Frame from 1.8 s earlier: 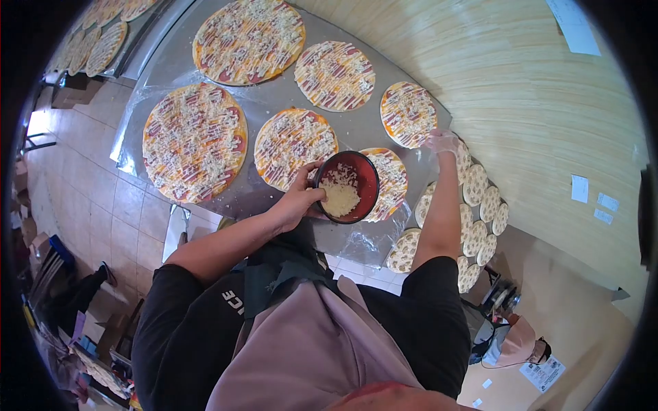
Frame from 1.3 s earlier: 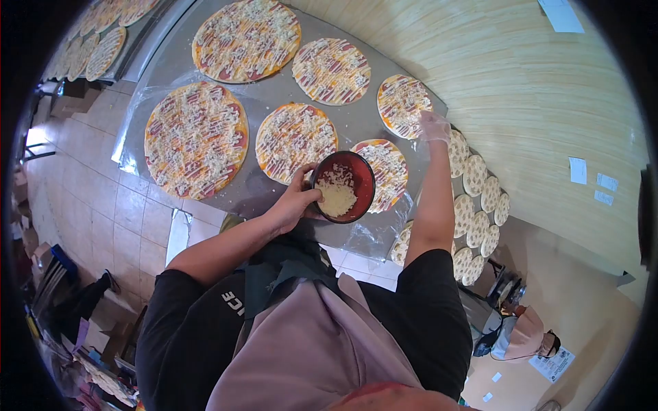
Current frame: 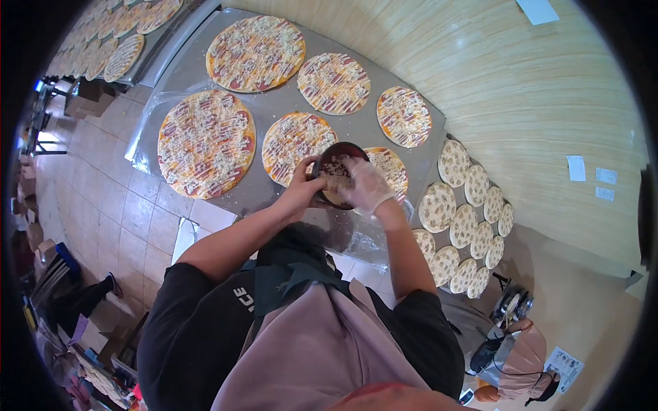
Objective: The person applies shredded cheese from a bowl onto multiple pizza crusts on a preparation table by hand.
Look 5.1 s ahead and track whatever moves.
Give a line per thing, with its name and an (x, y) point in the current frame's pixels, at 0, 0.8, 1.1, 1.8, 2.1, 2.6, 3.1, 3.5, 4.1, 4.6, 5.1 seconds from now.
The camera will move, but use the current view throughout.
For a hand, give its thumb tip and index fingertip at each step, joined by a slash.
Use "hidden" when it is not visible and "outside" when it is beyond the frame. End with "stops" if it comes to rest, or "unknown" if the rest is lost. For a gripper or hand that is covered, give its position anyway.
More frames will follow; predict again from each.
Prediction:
red and black bowl of shredded cheese: (340, 173) (337, 147) (318, 142) (302, 142) (302, 145) (300, 152) (283, 142) (298, 127) (381, 148) (378, 147) (357, 174)
left hand: (327, 184)/(319, 160) (321, 156)/(312, 139) (301, 151)/(296, 135) (283, 152)/(282, 132) (283, 156)/(283, 134) (280, 162)/(280, 140) (264, 153)/(264, 133) (281, 137)/(282, 120) (371, 155)/(360, 137) (365, 153)/(352, 136) (340, 183)/(331, 160)
right hand: (345, 180)/(350, 167) (360, 104)/(358, 100) (368, 83)/(367, 80) (350, 54)/(353, 55) (370, 74)/(374, 79) (334, 97)/(337, 97) (333, 58)/(330, 55) (289, 145)/(291, 133) (380, 157)/(381, 153) (427, 113)/(427, 114) (403, 105)/(401, 105)

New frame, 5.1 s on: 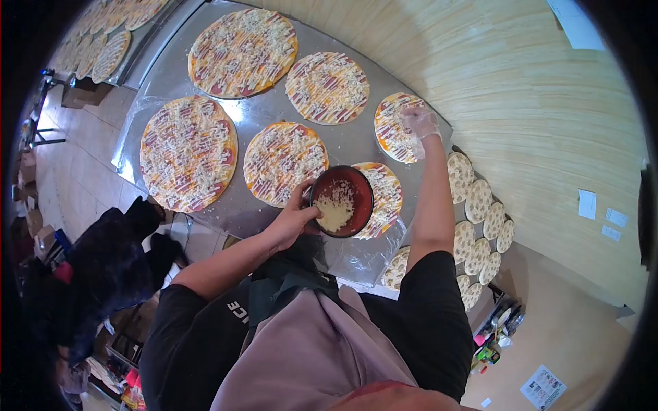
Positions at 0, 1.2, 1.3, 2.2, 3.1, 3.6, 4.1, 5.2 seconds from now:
red and black bowl of shredded cheese: (341, 201) (335, 203) (338, 204) (345, 214) (198, 215) (181, 205) (187, 190) (183, 180)
left hand: (320, 212)/(314, 182) (315, 214)/(309, 183) (317, 215)/(311, 184) (329, 223)/(325, 189) (181, 226)/(183, 198) (161, 220)/(166, 191) (168, 209)/(169, 183) (170, 193)/(173, 166)
right hand: (405, 115)/(403, 115) (431, 123)/(436, 127) (429, 138)/(433, 139) (339, 224)/(342, 213) (292, 163)/(295, 156) (321, 151)/(321, 147) (331, 90)/(332, 88) (193, 202)/(187, 188)

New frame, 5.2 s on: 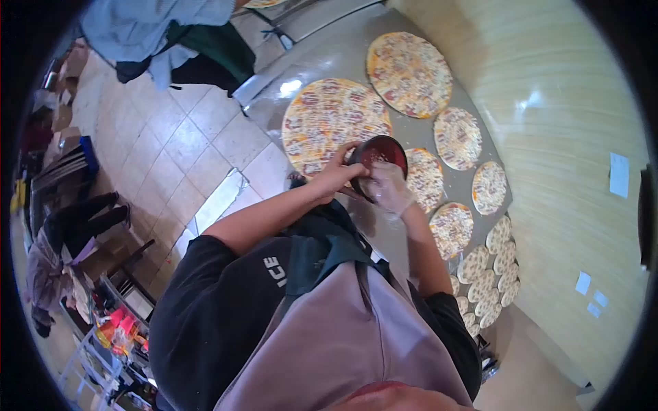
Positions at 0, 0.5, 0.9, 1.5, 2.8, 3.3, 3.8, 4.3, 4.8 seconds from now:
red and black bowl of shredded cheese: (377, 165) (355, 171) (315, 149) (228, 140) (235, 137) (269, 138) (323, 145) (351, 147) (377, 107)
left hand: (366, 170)/(359, 145) (345, 179)/(341, 149) (299, 154)/(293, 128) (210, 154)/(207, 141) (219, 151)/(214, 136) (247, 143)/(245, 129) (312, 153)/(309, 123) (343, 146)/(339, 124) (362, 99)/(355, 95)
right hand: (368, 185)/(366, 171) (356, 179)/(357, 171) (359, 148)/(356, 140) (353, 91)/(353, 89) (342, 138)/(339, 136) (301, 119)/(300, 111) (322, 153)/(324, 139) (334, 152)/(334, 147) (427, 92)/(426, 84)

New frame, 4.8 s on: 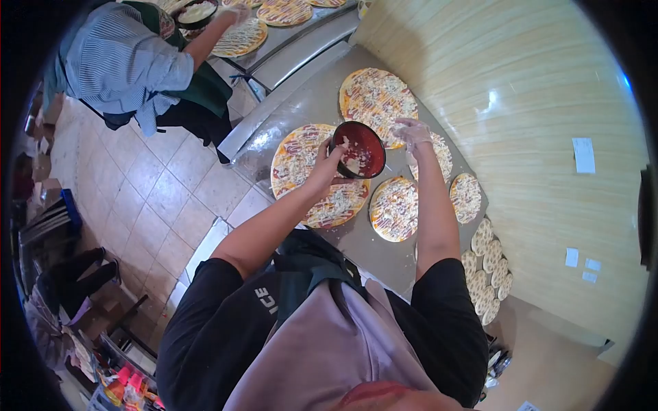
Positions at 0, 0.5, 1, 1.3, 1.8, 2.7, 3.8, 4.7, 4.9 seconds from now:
red and black bowl of shredded cheese: (358, 150) (316, 163) (305, 163) (307, 164) (318, 169) (323, 156) (331, 148) (328, 155) (323, 160)
left hand: (345, 145)/(335, 140) (297, 164)/(292, 157) (286, 166)/(281, 160) (286, 166)/(282, 159) (297, 170)/(289, 162) (307, 157)/(296, 146) (319, 149)/(308, 139) (315, 156)/(302, 146) (307, 161)/(296, 153)
right hand: (398, 126)/(396, 119) (369, 101)/(368, 98) (385, 69)/(391, 72) (403, 91)/(408, 92) (390, 101)/(391, 100) (354, 128)/(348, 125) (392, 91)/(391, 91) (377, 107)/(378, 106) (367, 92)/(371, 88)

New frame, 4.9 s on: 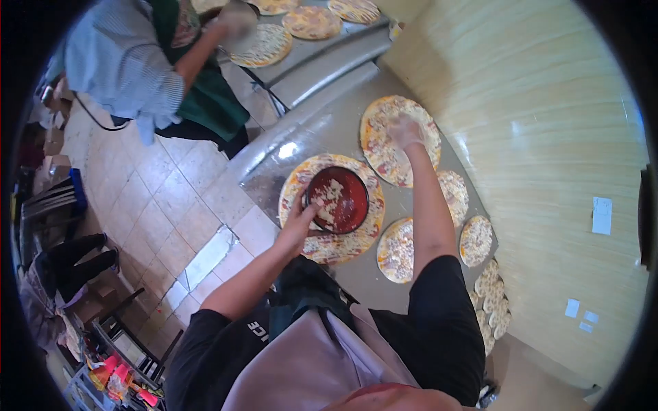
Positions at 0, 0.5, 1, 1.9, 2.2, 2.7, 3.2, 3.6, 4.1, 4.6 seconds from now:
red and black bowl of shredded cheese: (336, 200) (297, 214) (244, 242) (247, 171) (217, 130) (246, 154) (230, 150) (224, 145) (220, 138) (224, 126)
left hand: (319, 202)/(308, 187) (277, 217)/(277, 203) (225, 246)/(229, 232) (225, 169)/(235, 148) (194, 131)/(206, 115) (225, 144)/(241, 131) (212, 139)/(228, 128) (206, 136)/(221, 121) (203, 132)/(217, 115) (207, 120)/(228, 102)
right hand: (391, 126)/(396, 121) (330, 222)/(325, 213) (347, 252)/(344, 243) (297, 194)/(297, 188) (237, 164)/(241, 158) (249, 160)/(251, 152) (228, 134)/(228, 123) (219, 134)/(220, 127) (218, 133)/(218, 127) (221, 120)/(230, 111)

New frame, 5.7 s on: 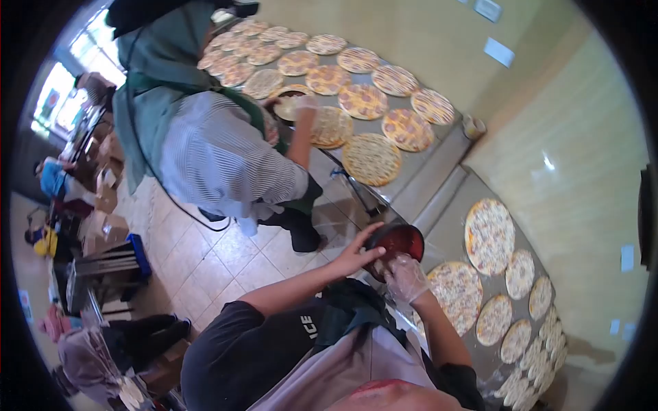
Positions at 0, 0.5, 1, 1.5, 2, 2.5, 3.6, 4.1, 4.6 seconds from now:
red and black bowl of shredded cheese: (395, 251) (393, 250) (381, 253) (378, 243) (395, 226) (372, 210) (364, 206) (364, 200) (361, 206)
left hand: (383, 251)/(382, 224) (382, 248)/(383, 221) (373, 256)/(371, 226) (375, 244)/(366, 219) (388, 221)/(380, 206) (359, 200)/(358, 197) (352, 198)/(354, 195) (351, 191)/(352, 187) (348, 199)/(348, 195)
right hand: (388, 273)/(389, 263) (392, 263)/(391, 257) (365, 270)/(363, 264) (366, 251)/(365, 246) (400, 209)/(394, 206) (414, 132)/(412, 131) (420, 111)/(421, 113) (407, 117)/(407, 117) (436, 125)/(437, 125)

